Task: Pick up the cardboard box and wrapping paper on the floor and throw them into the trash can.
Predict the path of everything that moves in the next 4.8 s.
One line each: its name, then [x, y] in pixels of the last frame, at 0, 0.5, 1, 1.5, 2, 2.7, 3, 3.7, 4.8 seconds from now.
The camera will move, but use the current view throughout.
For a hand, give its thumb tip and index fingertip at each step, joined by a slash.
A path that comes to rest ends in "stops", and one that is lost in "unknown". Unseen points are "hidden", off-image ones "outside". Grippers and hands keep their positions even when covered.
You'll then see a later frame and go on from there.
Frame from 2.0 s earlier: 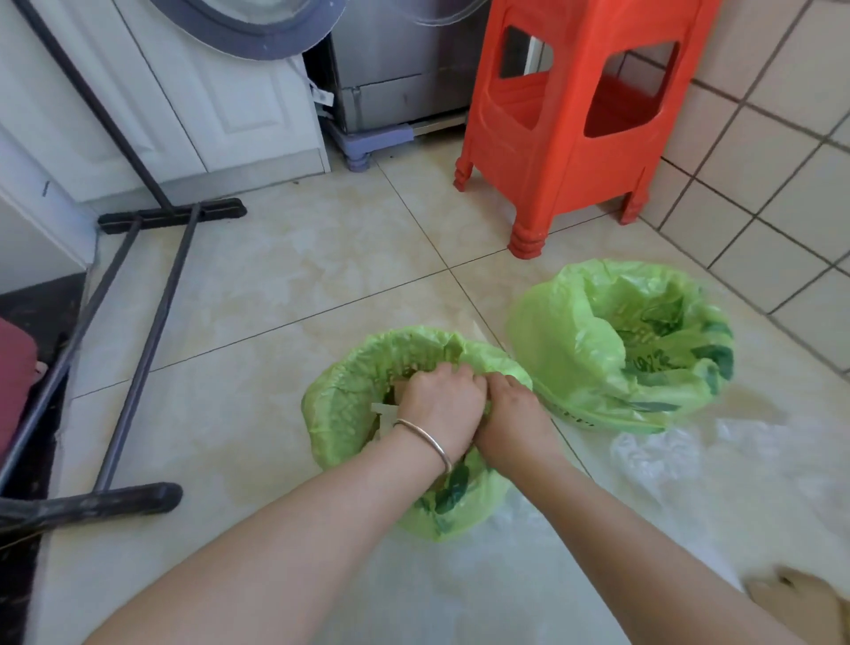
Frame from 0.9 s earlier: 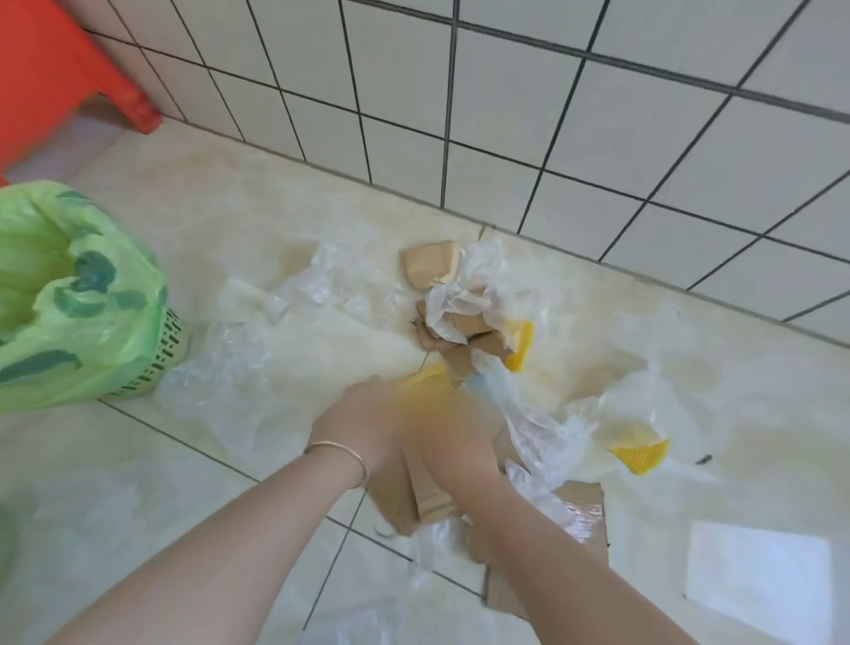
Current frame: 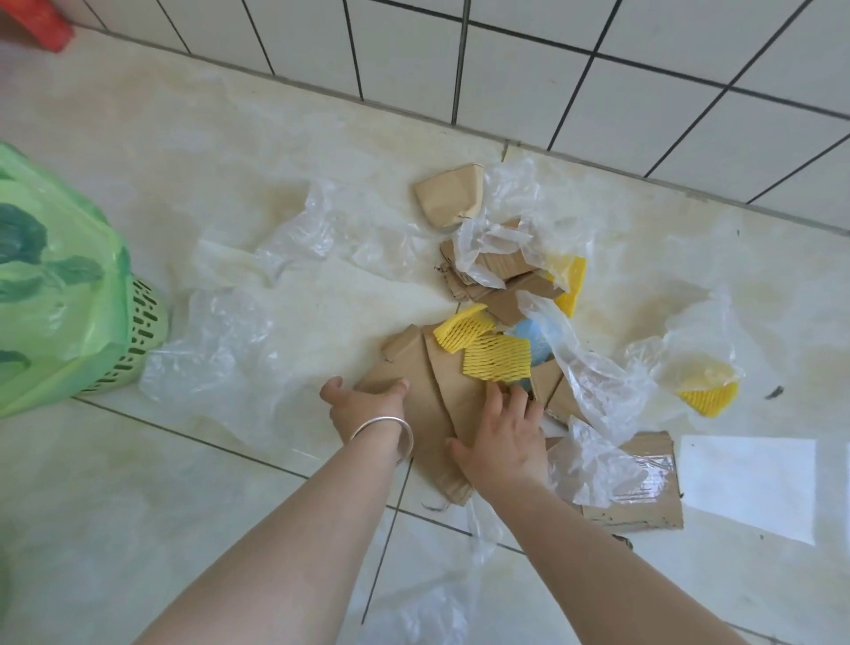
stack of flat brown cardboard: [445, 406] [467, 398] [439, 399] [329, 389] [329, 421] [385, 410] [402, 411] stops
blue and white paper wrapper with barcode: hidden hidden hidden [420, 382] [411, 380] [491, 549] [491, 549] outside [484, 538]
left hand: [402, 378]/[342, 382] [430, 382]/[426, 385] [387, 369]/[380, 356] [329, 365]/[324, 364] [326, 395]/[321, 395] [387, 385]/[382, 384] [406, 388]/[400, 387] [413, 389]/[406, 387] [415, 389]/[405, 384]
right hand: [447, 431]/[494, 381] [516, 403]/[515, 399] [464, 392]/[457, 404] [439, 418]/[446, 415] [413, 403]/[440, 374] [539, 430]/[531, 424] [534, 426]/[527, 426] outside/[506, 631] [495, 532]/[485, 515]

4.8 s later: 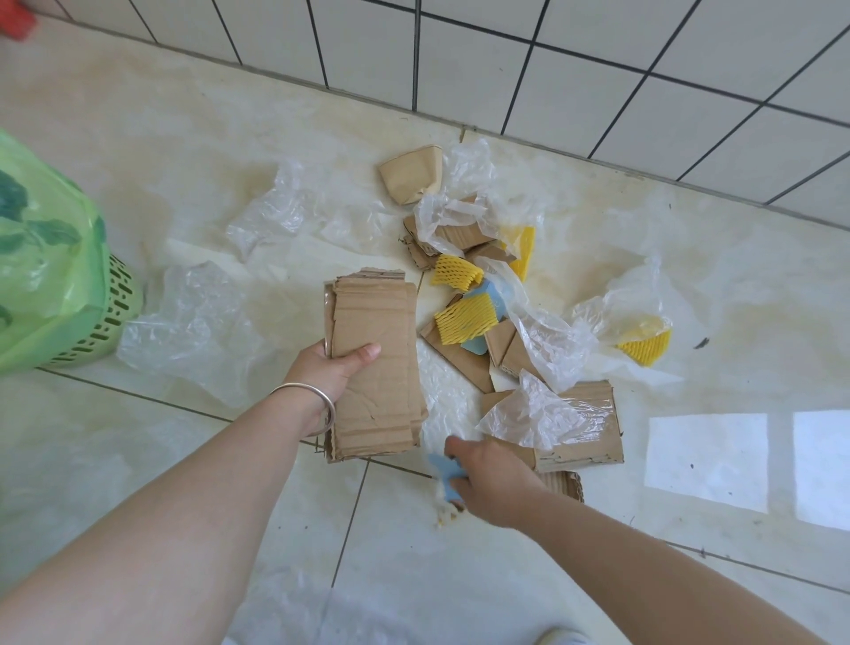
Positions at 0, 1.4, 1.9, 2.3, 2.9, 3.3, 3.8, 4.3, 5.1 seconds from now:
stack of flat brown cardboard: [375, 366] [386, 375] [375, 356] [250, 341] outside hidden outside outside outside
blue and white paper wrapper with barcode: [448, 476] [508, 372] [485, 297] [368, 226] outside hidden outside outside outside
square brown cardboard piece: [511, 351] [577, 348] [509, 341] [369, 296] outside outside outside outside hidden
left hand: [380, 342]/[371, 338] [390, 356]/[382, 351] [378, 336]/[371, 335] [261, 314]/[254, 319] outside outside outside outside outside
right hand: [458, 470]/[449, 458] [512, 352]/[511, 343] [499, 270]/[506, 258] [391, 209]/[400, 200] outside outside outside outside outside

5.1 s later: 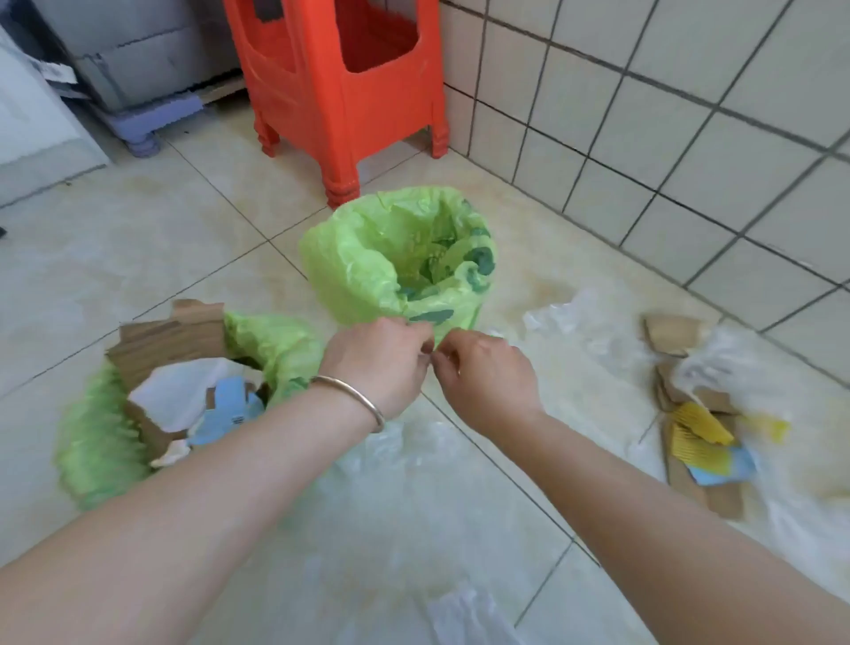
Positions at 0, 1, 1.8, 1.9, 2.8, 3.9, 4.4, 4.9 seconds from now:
taped brown cardboard piece: hidden [724, 587] [695, 574] [691, 575] [703, 523] [679, 450] [639, 425] [620, 430]
small corrugated cardboard scrap: outside outside outside outside outside [690, 468] [650, 435] [630, 440]
long cardboard piece with blue paper: [711, 468] [711, 468] [711, 468] [711, 468] [711, 468] [711, 468] [702, 464] [698, 451]
left hand: [432, 344]/[432, 339] [707, 509]/[700, 511] [704, 550]/[680, 527] [701, 560]/[680, 535] [688, 505]/[672, 489] [680, 448]/[663, 445] [645, 426]/[633, 421] [629, 431]/[618, 428]
right hand: [436, 345]/[442, 353] [754, 578]/[739, 550] [702, 603]/[720, 562] [712, 640]/[725, 582] outside/[714, 626] [689, 463]/[703, 499] [710, 459]/[716, 468] [714, 452]/[730, 476]

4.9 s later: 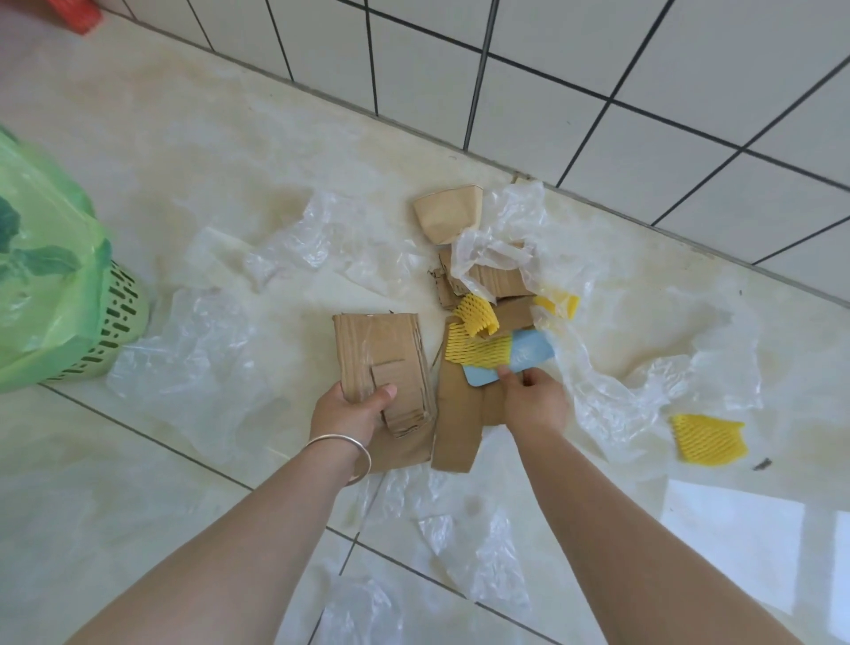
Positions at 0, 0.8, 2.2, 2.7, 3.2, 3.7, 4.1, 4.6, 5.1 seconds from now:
taped brown cardboard piece: [382, 386] [208, 383] outside outside hidden hidden hidden hidden hidden
small corrugated cardboard scrap: [397, 395] [247, 389] hidden outside hidden hidden hidden hidden hidden
long cardboard piece with blue paper: [485, 375] [394, 375] outside outside outside stops
left hand: [395, 383]/[383, 382] [231, 376]/[216, 373] outside outside outside [115, 309]/[134, 294] [429, 302]/[440, 297] [432, 283]/[432, 274] [458, 269]/[450, 276]
right hand: [508, 366]/[519, 395] [420, 333]/[441, 360] outside outside outside [127, 317]/[126, 288] [461, 317]/[449, 294] [509, 333]/[500, 293] [501, 330]/[482, 303]

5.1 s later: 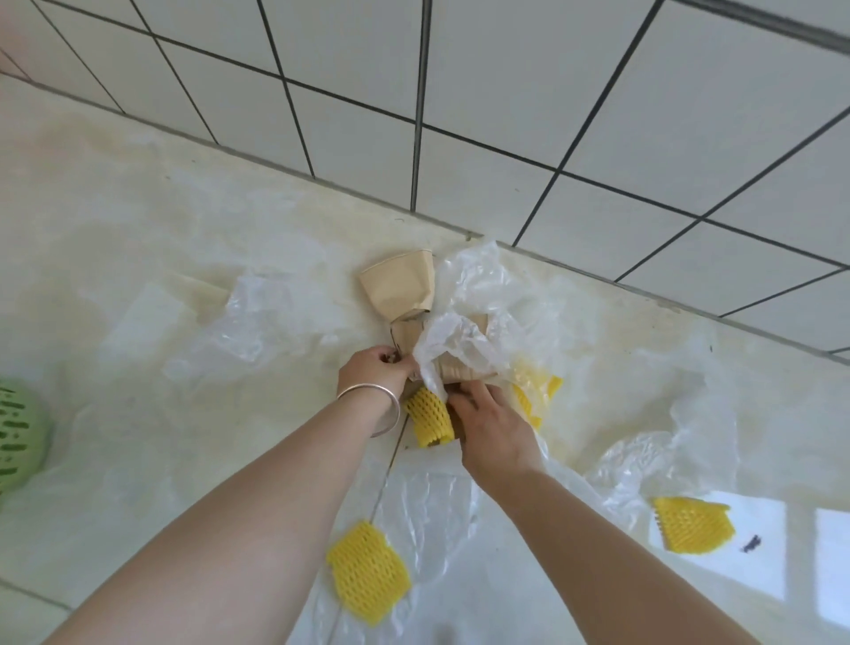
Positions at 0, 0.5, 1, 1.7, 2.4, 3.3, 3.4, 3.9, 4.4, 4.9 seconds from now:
torn folded cardboard piece: [438, 370] [388, 365] [318, 352] [276, 317] [280, 347] outside hidden hidden outside outside
tan folded wrapping paper: [397, 283] [397, 283] [397, 283] [385, 283] [407, 309] outside hidden hidden outside outside
left hand: [412, 353]/[404, 356] [359, 356]/[351, 379] [285, 364]/[270, 352] [242, 326]/[218, 312] [245, 360]/[221, 351] unknown
right hand: [463, 420]/[441, 388] [455, 445]/[409, 416] [426, 396]/[406, 377] [374, 309]/[386, 258] [422, 312]/[414, 305] unknown

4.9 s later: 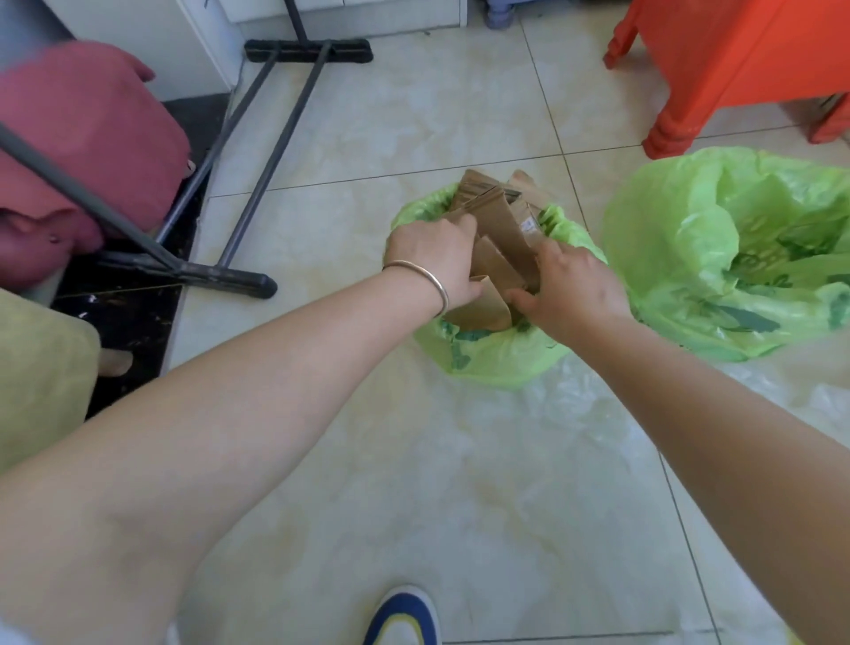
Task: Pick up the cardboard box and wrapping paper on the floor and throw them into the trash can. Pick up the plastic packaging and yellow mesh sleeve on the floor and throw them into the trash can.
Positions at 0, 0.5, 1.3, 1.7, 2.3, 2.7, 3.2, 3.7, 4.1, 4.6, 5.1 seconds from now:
torn folded cardboard piece: [494, 266] [475, 268] stops
clear plastic packaging: hidden hidden [657, 417] [657, 417] [657, 417] [699, 435] outside outside outside outside outside
crumpled clear plastic bag: [717, 400] [717, 400] [717, 400] [717, 400] [717, 400] [666, 435] [772, 444] [841, 555] [803, 588] outside outside
yellow mesh sleeve: [840, 637] [840, 637] [840, 637] [840, 637] [840, 637] [840, 637] [840, 637] [840, 637] outside outside outside
left hand: [483, 273]/[459, 230] [671, 418]/[676, 403] outside/[714, 579] [667, 509]/[665, 457] [610, 422]/[591, 367] [607, 424]/[602, 413] [791, 459]/[735, 438] [841, 560]/outside [796, 592]/[814, 572] outside outside
right hand: [510, 283]/[538, 250] [686, 399]/[686, 386] [756, 594]/[745, 579] [750, 520]/[744, 490] [691, 422]/[724, 380] [701, 450]/[689, 431] [769, 482]/[760, 480] outside outside outside outside

